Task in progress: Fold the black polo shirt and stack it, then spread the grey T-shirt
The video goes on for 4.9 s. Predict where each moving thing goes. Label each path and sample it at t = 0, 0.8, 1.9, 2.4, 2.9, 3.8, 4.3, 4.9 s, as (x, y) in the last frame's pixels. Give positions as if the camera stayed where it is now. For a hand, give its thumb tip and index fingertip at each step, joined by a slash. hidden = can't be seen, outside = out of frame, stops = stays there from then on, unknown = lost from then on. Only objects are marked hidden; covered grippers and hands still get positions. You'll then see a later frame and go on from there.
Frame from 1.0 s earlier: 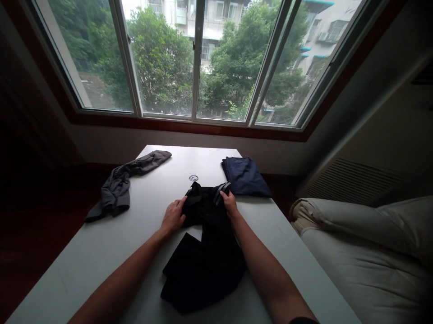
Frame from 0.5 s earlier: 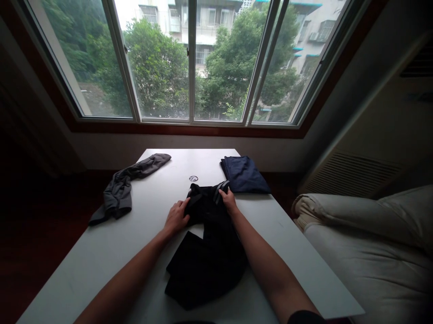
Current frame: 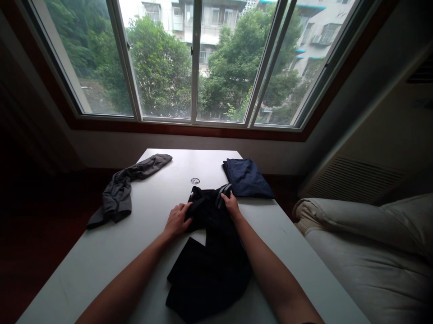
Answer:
black polo shirt: (216, 252) (200, 237) (183, 231) (184, 232) (183, 233) (182, 230) (183, 220) (173, 181)
left hand: (190, 218)/(193, 203) (164, 199)/(160, 194) (156, 188)/(155, 185) (171, 190)/(175, 187) (170, 199)/(177, 191) (172, 183)/(175, 180) (160, 167)/(159, 171) (145, 127)/(135, 126)

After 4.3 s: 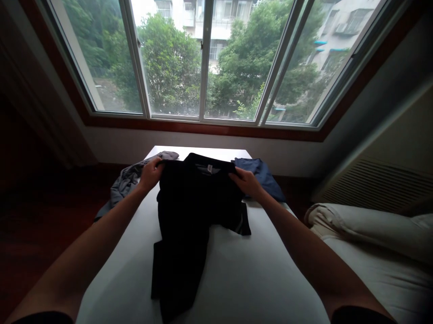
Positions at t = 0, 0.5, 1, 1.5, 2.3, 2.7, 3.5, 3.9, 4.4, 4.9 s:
black polo shirt: (187, 221) (175, 184) (177, 196) (180, 211) (189, 238) (190, 234) (186, 233) (195, 238) stops
left hand: (165, 165)/(165, 169) (149, 123)/(139, 122) unknown
right hand: (229, 176)/(227, 177) (248, 154)/(247, 158) unknown

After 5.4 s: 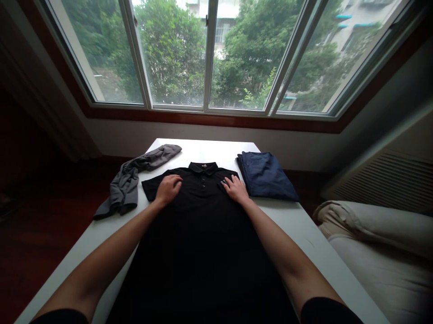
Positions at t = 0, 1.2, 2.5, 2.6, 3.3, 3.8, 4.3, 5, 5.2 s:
black polo shirt: (202, 241) (194, 246) (200, 239) (199, 239) (197, 229) stops
left hand: (180, 185)/(182, 182) (161, 169)/(160, 167) (186, 182)/(180, 173) (185, 180)/(180, 172) (180, 182)/(180, 176) (183, 182)/(180, 174) (184, 175)/(180, 168) (184, 179)/(183, 174) (183, 187)/(182, 180)
right hand: (224, 185)/(226, 178) (160, 214)/(159, 200) (222, 187)/(227, 179) (221, 185)/(226, 178) (218, 183)/(224, 175) (219, 182)/(219, 177) (216, 177)/(218, 171) stops

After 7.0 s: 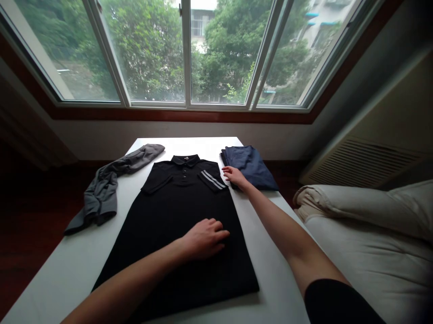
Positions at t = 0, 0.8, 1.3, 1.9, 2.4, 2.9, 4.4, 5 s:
black polo shirt: (181, 229) (180, 230) (177, 231) (174, 236) (178, 244) (173, 249) (172, 261) (173, 263)
left hand: (223, 247)/(230, 234) (256, 297)/(252, 285) (209, 248)/(217, 251) (220, 248)/(225, 249) (197, 252)/(201, 250) (138, 257)/(139, 246) outside/(83, 299) (180, 297)/(186, 263)
right hand: (225, 174)/(221, 170) (211, 169)/(213, 160) unknown

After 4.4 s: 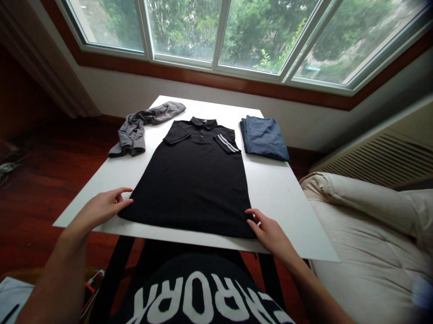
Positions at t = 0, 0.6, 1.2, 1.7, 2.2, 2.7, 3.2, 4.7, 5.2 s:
left hand: (133, 197)/(132, 190) (197, 203)/(202, 186) (186, 220)/(197, 196) (170, 177)/(170, 163) (170, 179)/(168, 163) (174, 173)/(171, 159) (176, 162)/(172, 150) (182, 159)/(181, 149) unknown
right hand: (250, 219)/(245, 213) (211, 210)/(206, 194) (210, 232)/(199, 210) (227, 194)/(224, 178) (223, 196)/(224, 179) (219, 185)/(219, 171) (220, 167)/(223, 157) (219, 166)/(219, 157) (204, 155)/(204, 146)

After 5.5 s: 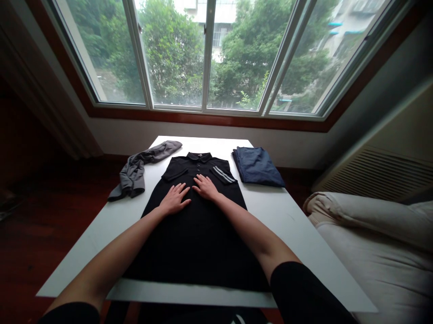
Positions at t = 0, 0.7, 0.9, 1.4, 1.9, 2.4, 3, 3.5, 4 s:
left hand: (191, 201)/(190, 188) (190, 203)/(191, 191) (190, 209)/(192, 195) (190, 228)/(196, 209) (185, 248)/(196, 224) (198, 318)/(218, 284) (171, 215)/(175, 204) (162, 231)/(166, 223) (156, 254)/(151, 255)
right hand: (193, 187)/(194, 179) (198, 193)/(197, 184) (200, 203)/(198, 192) (205, 243)/(197, 222) (216, 298)/(199, 272) (223, 216)/(217, 204) (210, 293)/(194, 265) (225, 237)/(219, 222) (231, 284)/(231, 277)

